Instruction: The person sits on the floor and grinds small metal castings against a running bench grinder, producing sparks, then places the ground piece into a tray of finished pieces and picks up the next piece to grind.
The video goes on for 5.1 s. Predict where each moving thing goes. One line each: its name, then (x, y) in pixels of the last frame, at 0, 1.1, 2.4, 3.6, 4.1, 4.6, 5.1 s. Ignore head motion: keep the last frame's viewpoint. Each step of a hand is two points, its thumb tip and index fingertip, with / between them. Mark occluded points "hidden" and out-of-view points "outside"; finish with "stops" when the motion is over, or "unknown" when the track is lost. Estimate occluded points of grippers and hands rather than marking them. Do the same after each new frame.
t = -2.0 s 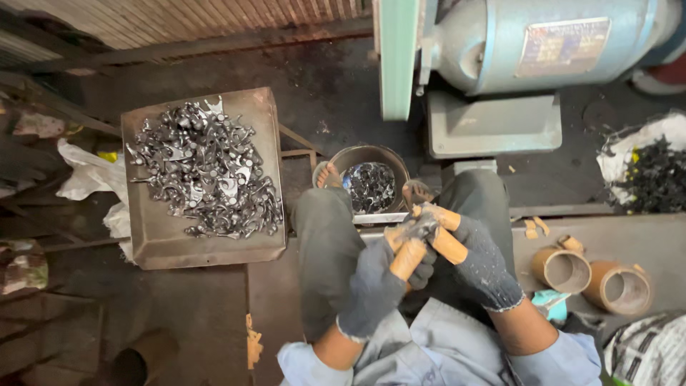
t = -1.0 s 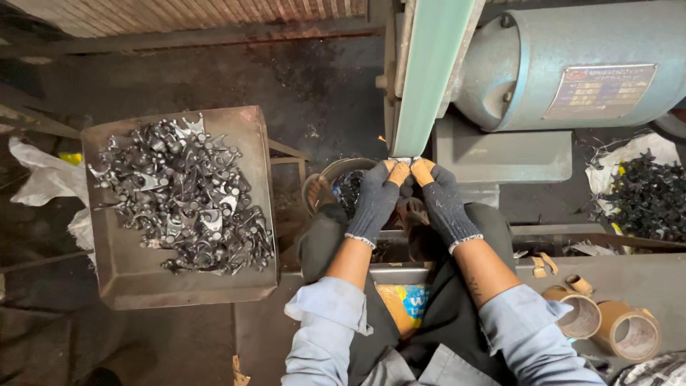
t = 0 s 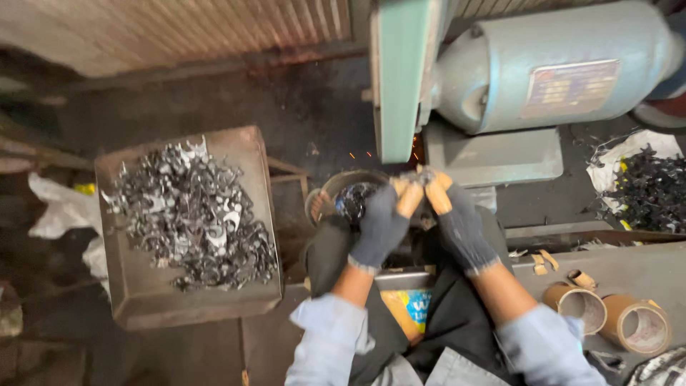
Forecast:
small forked metal casting: (422, 177) (431, 320) (428, 263) (412, 223) (397, 170) (399, 167) (428, 156)
left hand: (415, 190)/(416, 180) (418, 329)/(414, 312) (438, 277)/(424, 241) (422, 241)/(414, 210) (400, 182)/(408, 174) (401, 198)/(404, 181) (419, 177)/(426, 187)
right hand: (430, 182)/(420, 176) (436, 340)/(431, 294) (418, 286)/(428, 248) (418, 230)/(403, 216) (395, 181)/(388, 185) (398, 178)/(389, 176) (438, 163)/(433, 154)

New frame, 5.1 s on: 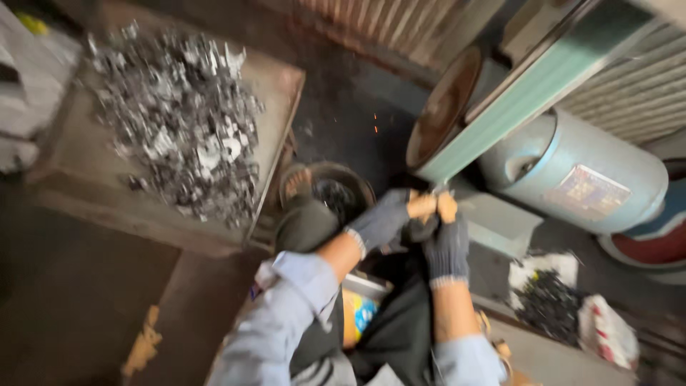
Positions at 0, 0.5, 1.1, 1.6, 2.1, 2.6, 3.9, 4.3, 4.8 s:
small forked metal casting: (438, 192) (425, 205) hidden hidden hidden hidden hidden hidden hidden
small forked metal casting: hidden hidden hidden (369, 221) (399, 204) (398, 186) (400, 179) (402, 186) (417, 187)
left hand: (430, 206)/(429, 218) (307, 171)/(302, 165) (214, 141)/(211, 137) (363, 230)/(353, 220) (395, 209)/(387, 213) (401, 193)/(406, 189) (396, 193)/(393, 186) (401, 195)/(395, 192) (400, 194)/(409, 203)
right hand: (439, 202)/(436, 192) (417, 213)/(419, 201) (344, 270)/(348, 245) (377, 227)/(366, 221) (404, 211)/(390, 199) (407, 193)/(397, 190) (405, 181)/(396, 188) (414, 184)/(401, 183) (410, 188)/(407, 188)

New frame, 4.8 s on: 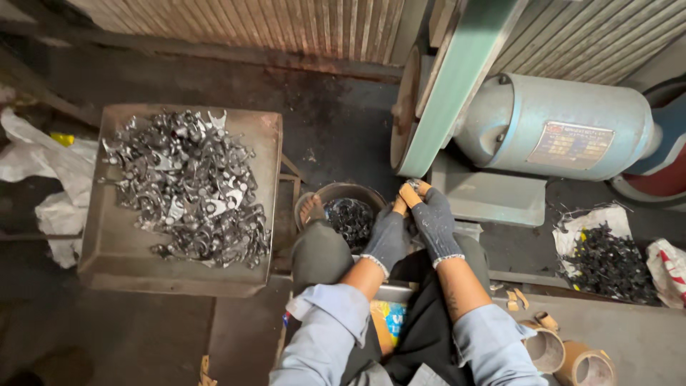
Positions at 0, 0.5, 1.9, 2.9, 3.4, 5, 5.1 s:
small forked metal casting: (413, 184) (396, 184) (414, 208) (396, 235) (394, 185) (424, 182) (393, 206)
left hand: (400, 196)/(411, 201) (394, 189)/(392, 186) (408, 230)/(415, 207) (396, 250)/(401, 222) (399, 191)/(404, 194) (307, 193)/(303, 187) (239, 192)/(238, 186)
right hand: (404, 188)/(403, 188) (405, 186)/(396, 194) (412, 224)/(406, 203) (408, 249)/(394, 249) (394, 200)/(390, 198) (418, 199)/(421, 190) (393, 219)/(394, 203)

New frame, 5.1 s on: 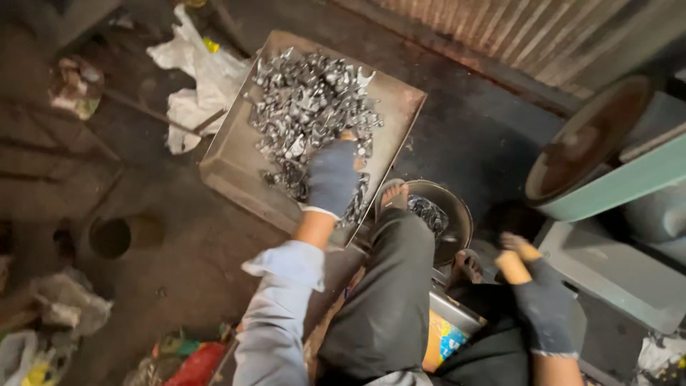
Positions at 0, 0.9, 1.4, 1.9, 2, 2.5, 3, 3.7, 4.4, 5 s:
small forked metal casting: hidden hidden (485, 258) (511, 216) (516, 220) (532, 221) (525, 239) (516, 218) (515, 210) (525, 219)
left hand: (358, 158)/(359, 153) (360, 146)/(360, 144) (483, 267)/(472, 257) (515, 225)/(510, 222) (516, 227)/(517, 225) (528, 225)/(532, 225) (511, 253)/(505, 240) (512, 230)/(506, 222) (507, 215)/(508, 211) (524, 224)/(517, 223)
right hand: (504, 254)/(508, 237) (426, 280)/(430, 263) (500, 250)/(479, 253) (521, 220)/(505, 217) (524, 229)/(511, 227) (545, 228)/(533, 223) (524, 247)/(539, 232) (535, 217)/(513, 214) (524, 217)/(509, 217) (538, 225)/(525, 229)

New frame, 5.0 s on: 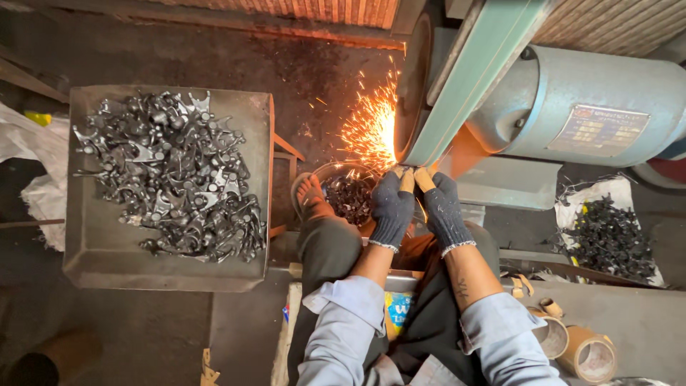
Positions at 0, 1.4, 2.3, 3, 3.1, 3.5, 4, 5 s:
small forked metal casting: (408, 167) (406, 173) (409, 173) (404, 187) (406, 176) (417, 174) (435, 167) hidden
left hand: (410, 173)/(405, 173) (409, 181)/(417, 176) (417, 188)/(422, 181) (416, 219)/(412, 184) (413, 210)/(409, 186) (420, 195)/(420, 198) (421, 184)/(413, 180) (388, 204)/(382, 208)
right hand: (419, 169)/(412, 176) (400, 184)/(395, 176) (407, 194)/(402, 177) (410, 195)/(399, 189) (409, 187)/(400, 186) (423, 175)/(411, 175) (454, 162)/(444, 162) (404, 203)/(385, 203)

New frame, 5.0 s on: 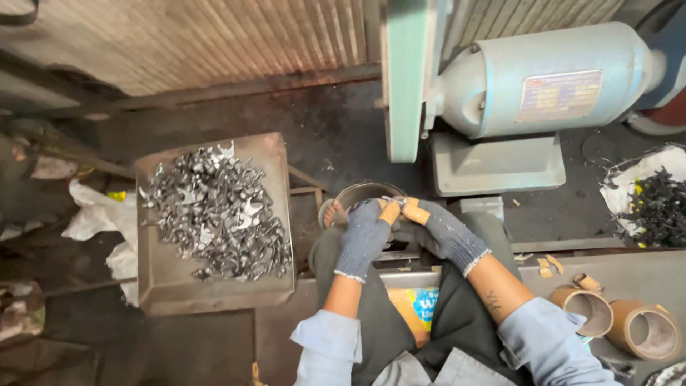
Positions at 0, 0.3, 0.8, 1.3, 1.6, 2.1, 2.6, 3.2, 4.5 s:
small forked metal casting: (398, 200) (398, 174) (418, 173) (432, 169) (419, 185) (411, 172) (411, 176) (401, 172) (420, 186)
left hand: (394, 206)/(391, 212) (403, 183)/(398, 184) (416, 179)/(416, 177) (428, 185)/(432, 179) (413, 202)/(409, 195) (412, 188)/(412, 182) (406, 188)/(410, 184) (398, 179)/(400, 172) (422, 200)/(416, 183)
right hand: (408, 201)/(392, 206) (406, 170)/(392, 174) (425, 174)/(417, 180) (436, 170)/(436, 157) (417, 190)/(423, 175) (413, 174)/(414, 178) (412, 178)/(406, 176) (406, 173)/(405, 183) (424, 191)/(420, 184)

